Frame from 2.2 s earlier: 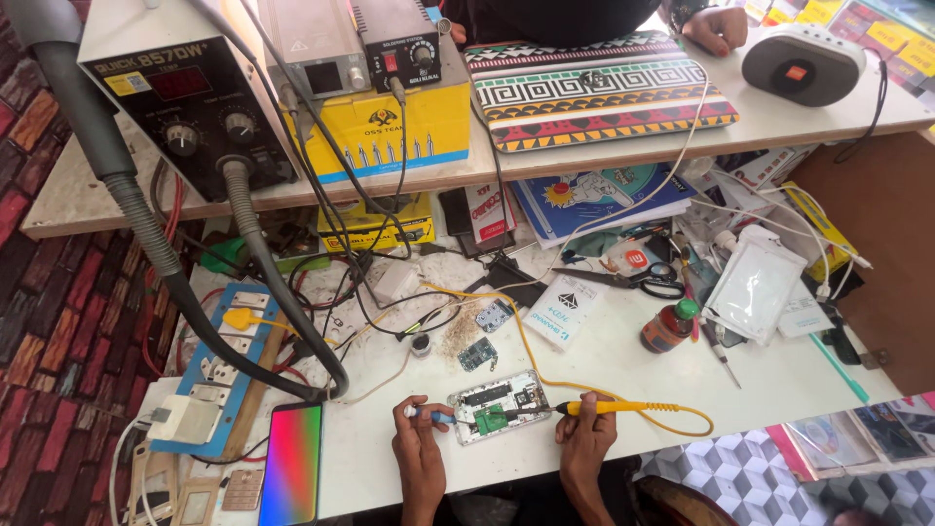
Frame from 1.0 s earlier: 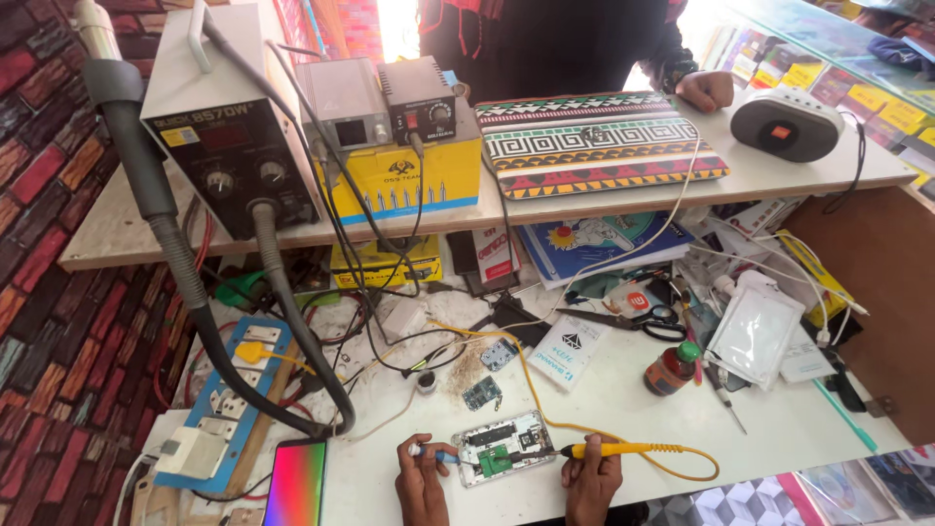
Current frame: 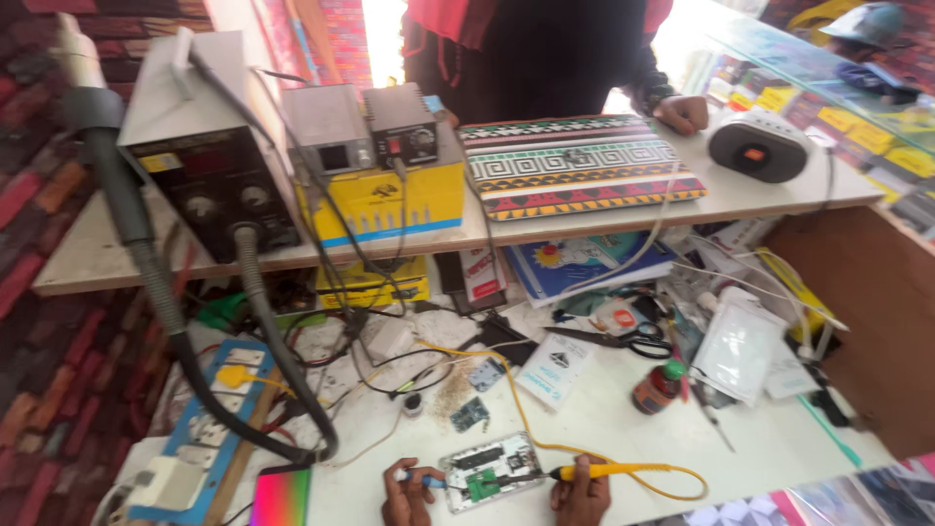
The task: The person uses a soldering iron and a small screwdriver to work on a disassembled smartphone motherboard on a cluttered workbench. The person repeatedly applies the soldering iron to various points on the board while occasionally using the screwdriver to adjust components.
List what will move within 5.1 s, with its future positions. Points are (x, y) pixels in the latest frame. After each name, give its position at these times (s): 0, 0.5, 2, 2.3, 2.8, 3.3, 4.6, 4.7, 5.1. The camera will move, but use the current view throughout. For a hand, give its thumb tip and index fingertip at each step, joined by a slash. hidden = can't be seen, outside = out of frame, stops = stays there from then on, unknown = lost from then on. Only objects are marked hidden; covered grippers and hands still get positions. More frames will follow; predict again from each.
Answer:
yellow soldering iron: (584, 472) (584, 473) (591, 467) (592, 466) (591, 463) (582, 462) (585, 466) (587, 466) (599, 458)
small blue screwdriver: (428, 481) (427, 483) (401, 499) outside outside outside outside outside (419, 488)
left hand: (413, 446)/(416, 441) (415, 455)/(415, 449) (375, 480)/(376, 470) (327, 474)/(344, 464) (287, 473)/(306, 473) (353, 455)/(371, 448) (337, 486)/(356, 480) (331, 496)/(348, 479) (404, 482)/(417, 473)

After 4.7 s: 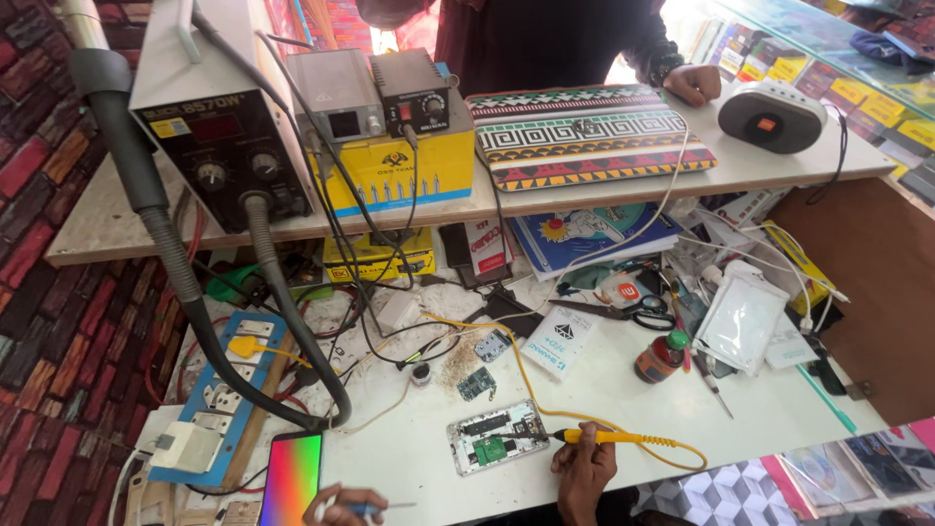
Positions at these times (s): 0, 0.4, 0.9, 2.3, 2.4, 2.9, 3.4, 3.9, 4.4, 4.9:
small blue screwdriver: (365, 508) (427, 455) (443, 445) (442, 448) (441, 447) (433, 447) (432, 449) (442, 450) (434, 450) (433, 450)
left hand: (342, 463)/(357, 448) (413, 450)/(425, 441) (431, 440)/(441, 430) (433, 444)/(441, 432) (431, 442)/(439, 432) (420, 442)/(431, 430) (419, 445)/(428, 433) (429, 445)/(439, 433) (418, 444)/(430, 433) (420, 444)/(427, 431)

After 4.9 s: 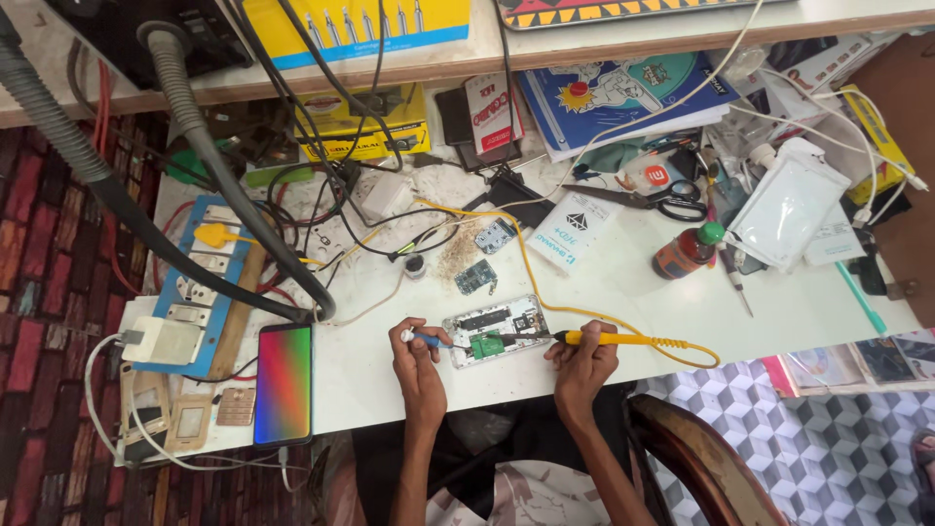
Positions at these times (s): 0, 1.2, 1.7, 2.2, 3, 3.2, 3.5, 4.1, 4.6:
yellow soldering iron: (590, 338) (594, 334) (598, 336) (634, 316) (622, 317) (611, 323) (599, 334) stops
right hand: (596, 324)/(580, 333) (600, 321)/(584, 331) (606, 321)/(589, 327) (661, 309)/(632, 308) (639, 312)/(615, 316) (629, 312)/(601, 315) (608, 318)/(591, 328) stops

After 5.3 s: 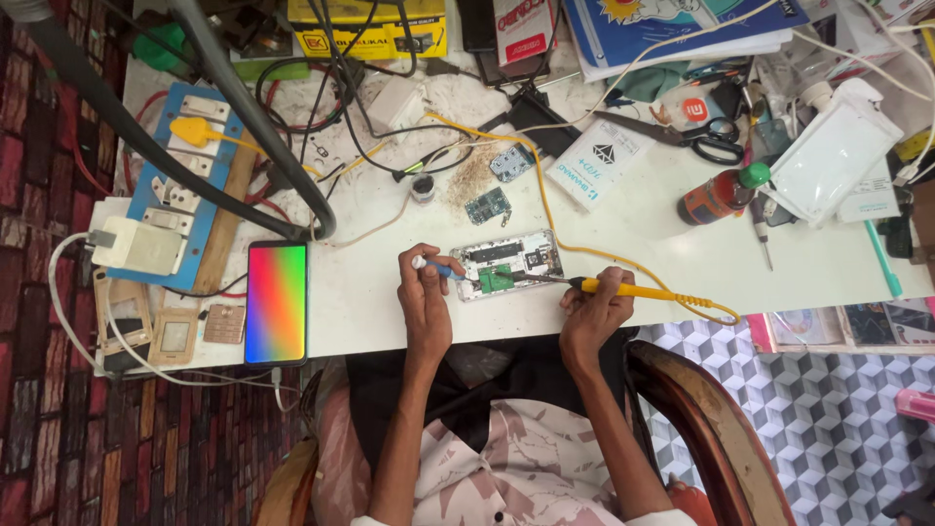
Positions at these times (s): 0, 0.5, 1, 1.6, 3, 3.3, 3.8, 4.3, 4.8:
yellow soldering iron: (606, 286) (605, 286) (606, 287) (582, 288) (599, 290) (605, 289) (604, 287) (612, 282) (604, 285)
small blue screwdriver: (441, 269) (442, 270) (313, 313) (422, 283) (437, 278) (444, 280) (440, 277) stops
left hand: (428, 264)/(439, 253) (429, 263)/(439, 253) (287, 322)/(291, 314) (403, 275)/(419, 268) (434, 278)/(442, 268) (443, 279)/(448, 266) (437, 275)/(442, 263) (435, 276)/(440, 267) (430, 275)/(435, 269)
right hand: (619, 269)/(597, 282) (617, 270)/(597, 281) (615, 269)/(599, 281) (587, 270)/(570, 279) (609, 271)/(591, 286) (616, 270)/(597, 284) (615, 269)/(596, 284) (622, 262)/(604, 273) (615, 266)/(595, 276)

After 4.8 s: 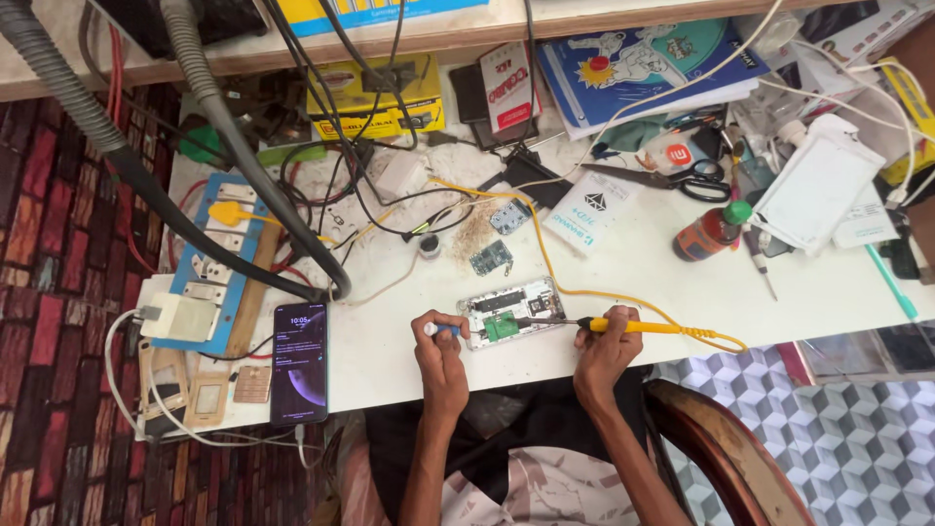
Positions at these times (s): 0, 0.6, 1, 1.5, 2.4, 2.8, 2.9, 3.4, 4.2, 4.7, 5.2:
yellow soldering iron: (615, 324) (608, 327) (608, 326) (604, 328) (613, 323) (610, 325) (610, 324) (612, 322) (590, 314) (571, 325) (601, 318)
right hand: (624, 305)/(605, 316) (615, 309)/(599, 323) (615, 308)/(599, 323) (608, 307)/(592, 320) (625, 306)/(605, 319) (619, 305)/(598, 319) (618, 305)/(598, 320) (621, 305)/(601, 321) (565, 296)/(569, 309) (537, 314)/(553, 320) (582, 303)/(585, 315)

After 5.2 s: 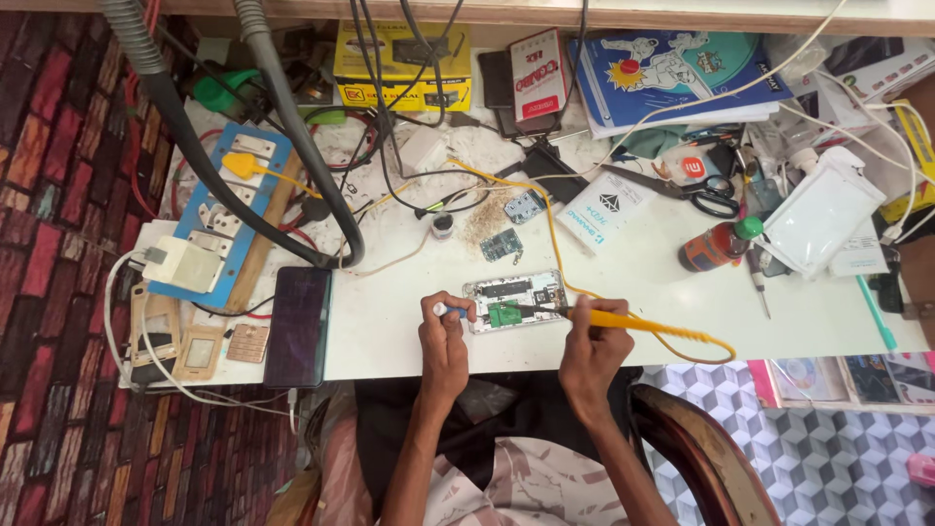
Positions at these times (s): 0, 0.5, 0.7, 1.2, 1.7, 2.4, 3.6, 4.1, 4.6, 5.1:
yellow soldering iron: (599, 317) (613, 325) (607, 329) (604, 328) (599, 326) (568, 323) (606, 314) (610, 329) (603, 328) (597, 325)
right hand: (583, 300)/(583, 313) (617, 308)/(603, 319) (611, 311)/(599, 323) (606, 310)/(592, 323) (590, 306)/(586, 317) (548, 300)/(561, 321) (608, 290)/(594, 308) (619, 310)/(599, 324) (609, 309)/(594, 326) (600, 304)/(586, 321)

